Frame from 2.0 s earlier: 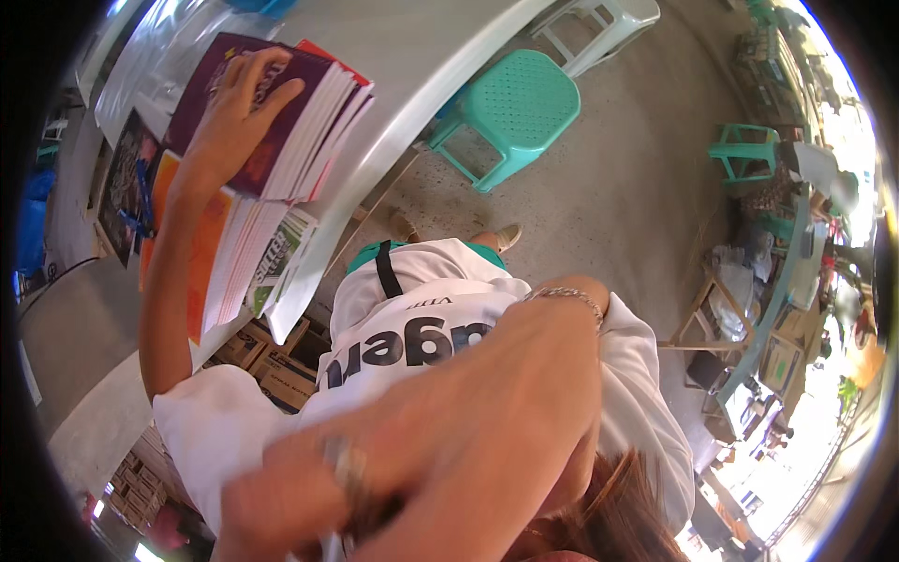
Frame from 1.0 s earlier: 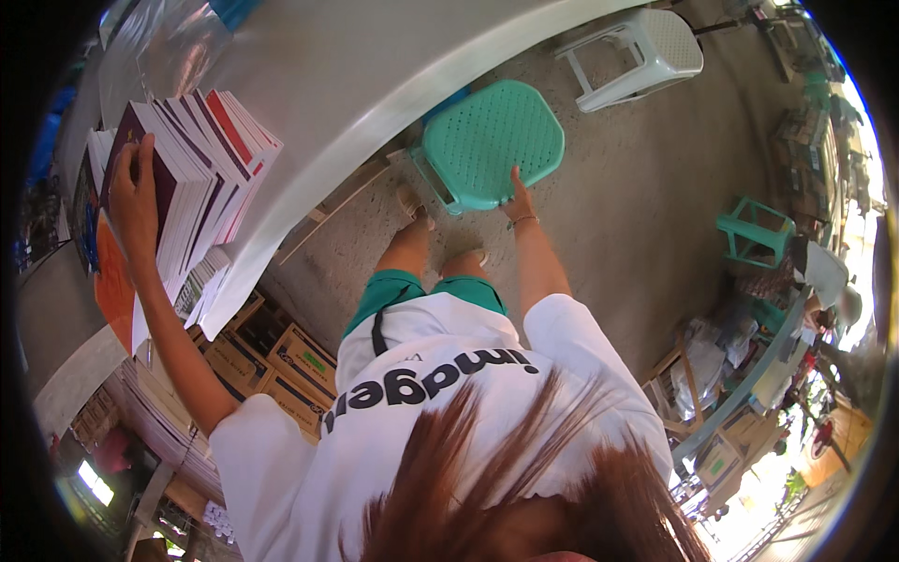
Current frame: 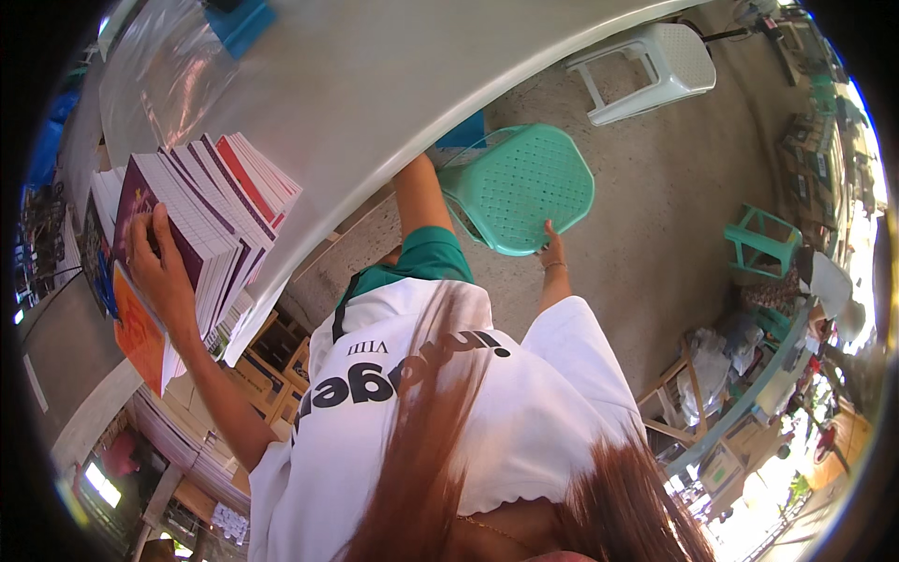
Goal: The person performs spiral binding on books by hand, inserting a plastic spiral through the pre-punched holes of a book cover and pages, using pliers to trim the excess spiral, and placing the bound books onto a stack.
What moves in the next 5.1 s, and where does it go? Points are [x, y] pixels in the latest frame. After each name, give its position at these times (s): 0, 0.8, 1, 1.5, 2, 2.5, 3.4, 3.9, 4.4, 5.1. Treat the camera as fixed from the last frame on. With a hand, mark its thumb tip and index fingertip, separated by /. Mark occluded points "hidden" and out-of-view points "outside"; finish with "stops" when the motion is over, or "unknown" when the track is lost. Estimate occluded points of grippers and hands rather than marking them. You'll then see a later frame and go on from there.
green plastic stool: [523, 188] [539, 171] [539, 171] hidden hidden hidden hidden hidden hidden hidden
slotted wooden book stand: hidden hidden hidden outside outside outside outside outside [350, 25] [350, 25]
left hand: [160, 208]/[157, 217] [168, 211]/[164, 228] [182, 227]/[173, 241] [171, 217]/[164, 236] [158, 221]/[152, 239] [156, 239]/[151, 255] [135, 254]/[134, 270] [153, 244]/[151, 271] [159, 259]/[147, 264] [156, 229]/[125, 242]
right hand: [546, 217]/[547, 223] [576, 123]/[598, 108] [619, 33]/[634, 15] outside outside outside outside outside outside outside

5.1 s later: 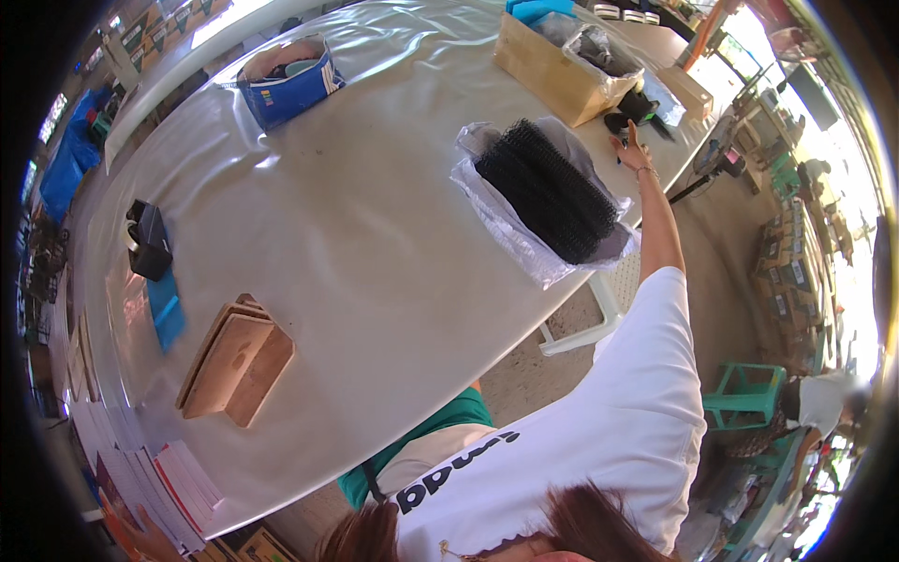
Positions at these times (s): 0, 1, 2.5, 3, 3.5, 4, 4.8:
small black rounded block: [617, 124] [411, 163] hidden hidden [315, 264] stops
blue-handled pliers: [624, 146] [455, 213] [89, 482] [89, 484] [85, 475] [96, 500] [96, 500]
blue-handled pliers: hidden hidden hidden [89, 479] hidden hidden [215, 468]
right hand: [607, 136]/[625, 117] [439, 181]/[435, 165] unknown

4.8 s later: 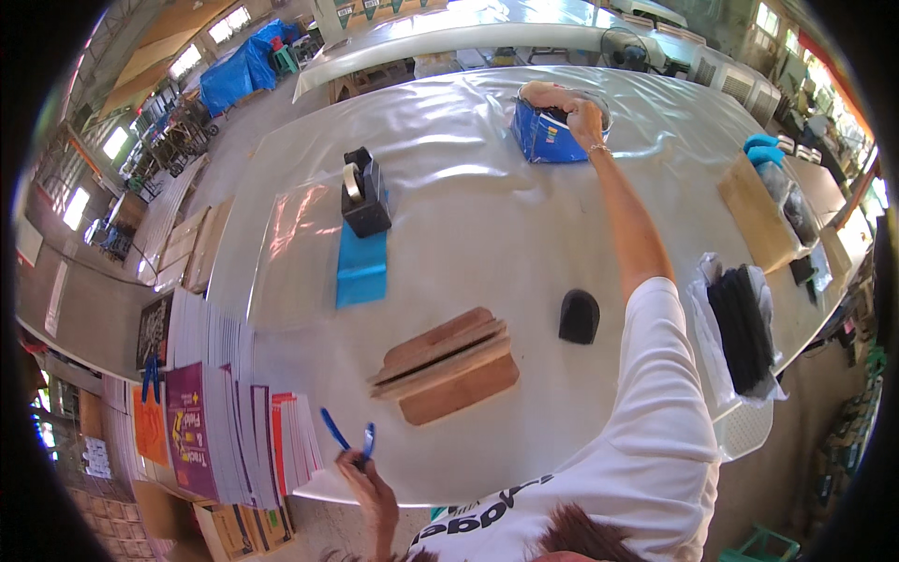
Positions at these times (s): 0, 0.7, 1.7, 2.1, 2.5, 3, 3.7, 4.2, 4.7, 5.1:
blue-handled pliers: [353, 441] [365, 449] [364, 436] [364, 443] [364, 443] [371, 446] [369, 424] [368, 424] [462, 421] [486, 418]
blue-handled pliers: hidden [549, 92] [548, 68] [556, 86] [564, 103] [502, 64] [150, 424] [184, 445] stops
left hand: [364, 463]/[356, 454] [376, 466]/[368, 456] [379, 458]/[368, 448] [376, 457]/[369, 451] [376, 459]/[369, 453] [384, 463]/[372, 452] [384, 447]/[374, 438] [380, 449]/[372, 441] [453, 445]/[434, 428] [474, 443]/[447, 422]
right hand: [570, 112]/[561, 104] [561, 86]/[562, 86] [550, 62]/[553, 57] [552, 116]/[550, 112] [570, 88]/[569, 88] [518, 67]/[515, 64] [177, 419]/[158, 424] [290, 410]/[258, 407] [501, 431]/[477, 417] [504, 450]/[492, 431]

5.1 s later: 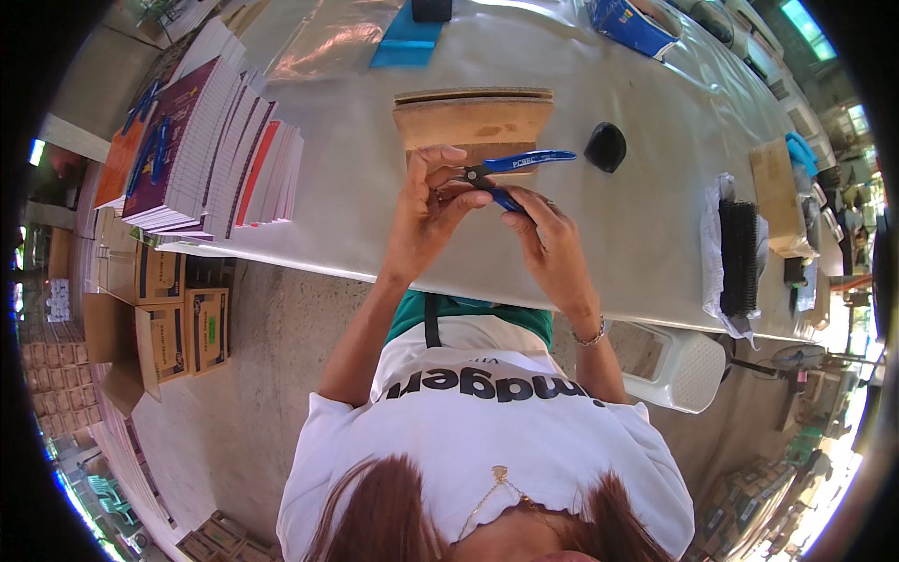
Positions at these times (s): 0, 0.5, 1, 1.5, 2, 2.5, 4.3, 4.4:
stack of purple and red books: [208, 152] [208, 152] [208, 152] [208, 152] [208, 152] [211, 157] [477, 37] [484, 36]
slotted wooden book stand: [473, 126] [471, 131] [439, 175] [464, 202] [469, 215] stops
blue-handled pliers: [503, 174] [667, 192] [658, 183] stops
left hand: [482, 195]/[464, 158] [431, 129]/[416, 97] [304, 141]/[283, 128] [178, 248]/[200, 218] [234, 229]/[213, 216] [238, 231]/[215, 218] [443, 124]/[409, 103] [446, 122]/[412, 101]
right hand: [510, 217]/[506, 188] [674, 212]/[674, 195] [467, 55]/[455, 32] [495, 198]/[481, 148] [350, 171]/[347, 146] [309, 161]/[292, 142] [565, 120]/[565, 130] [572, 135]/[571, 142]

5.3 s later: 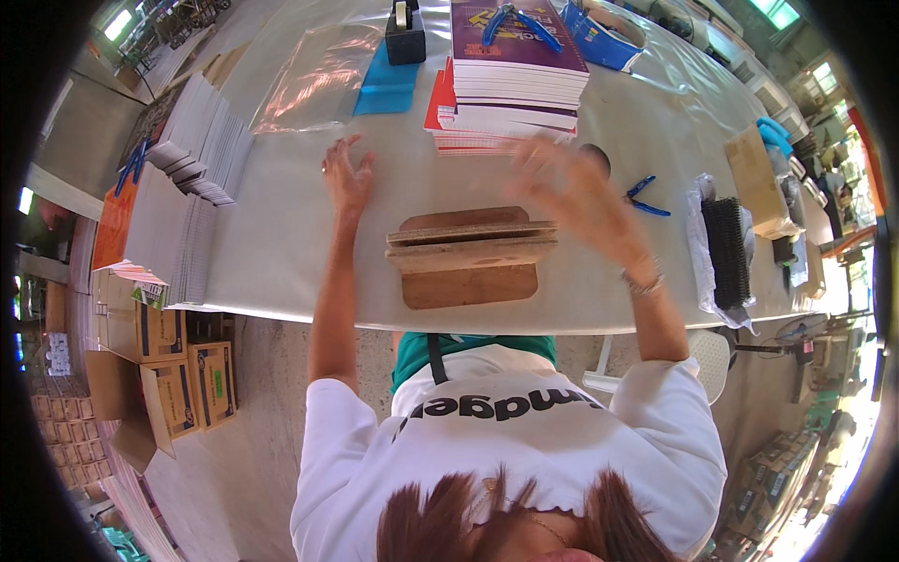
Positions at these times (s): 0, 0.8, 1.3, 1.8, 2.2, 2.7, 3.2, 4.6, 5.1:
black tape dispenser: [405, 32] [405, 32] [407, 28] [409, 2] stops
blue plastic sheet: [386, 84] [386, 84] [383, 82] [403, 42] [397, 24] [397, 24] [397, 24] [397, 24] hidden
clear plastic sheet: [315, 81] [315, 81] [315, 81] [315, 81] [315, 81] [316, 55] [276, 62] [771, 166] [807, 283]
left hand: [376, 153]/[358, 131] [409, 83]/[379, 67] [434, 52]/[383, 44] [409, 61]/[374, 39] [384, 85]/[366, 67] [343, 88]/[345, 72] [308, 83]/[317, 58] unknown
right hand: [521, 185]/[517, 148] [572, 162]/[562, 147] [542, 213]/[537, 207] [545, 213]/[542, 206] [548, 213]/[546, 207] [547, 213]/[543, 205] [537, 205]/[534, 200] [804, 273]/[800, 262] [792, 326]/[792, 322]

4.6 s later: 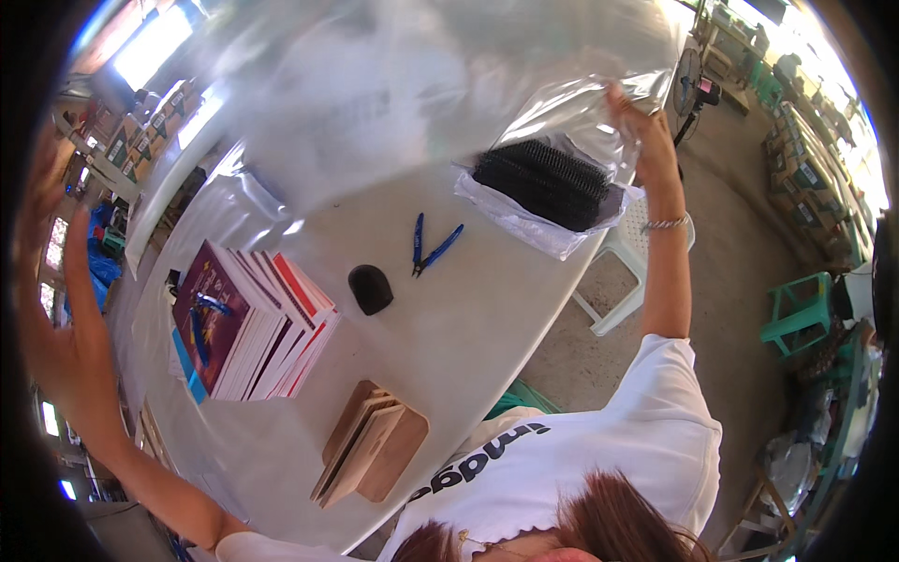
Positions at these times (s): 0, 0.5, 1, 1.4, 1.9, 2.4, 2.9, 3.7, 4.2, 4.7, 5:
clear plastic sheet: [449, 91] [640, 68] [710, 106] [650, 41] [661, 51] [656, 43] [631, 33] [622, 50] stops
cardboard box of supplies: [520, 57] [520, 57] [520, 57] [520, 57] [520, 57] [520, 57] [520, 57] [522, 57] [464, 75] [401, 134] [390, 145]
left hand: [65, 261]/[55, 203] [159, 393]/[147, 370] [265, 502]/[259, 496] [277, 503]/[271, 497] [284, 490]/[278, 483] [289, 479]/[282, 471] [285, 482]/[276, 473] [290, 509]/[279, 500] [292, 508]/[283, 496] [294, 496]/[285, 486] [297, 471]/[291, 460]
right hand: [615, 93]/[603, 86] [674, 108]/[671, 106] [675, 95]/[684, 105] [652, 71]/[658, 71] [655, 67]/[653, 73] [681, 94]/[665, 97] [640, 44]/[650, 36] [523, 71]/[528, 60] [427, 95]/[432, 85] [371, 170]/[375, 158] [367, 190]/[368, 176]

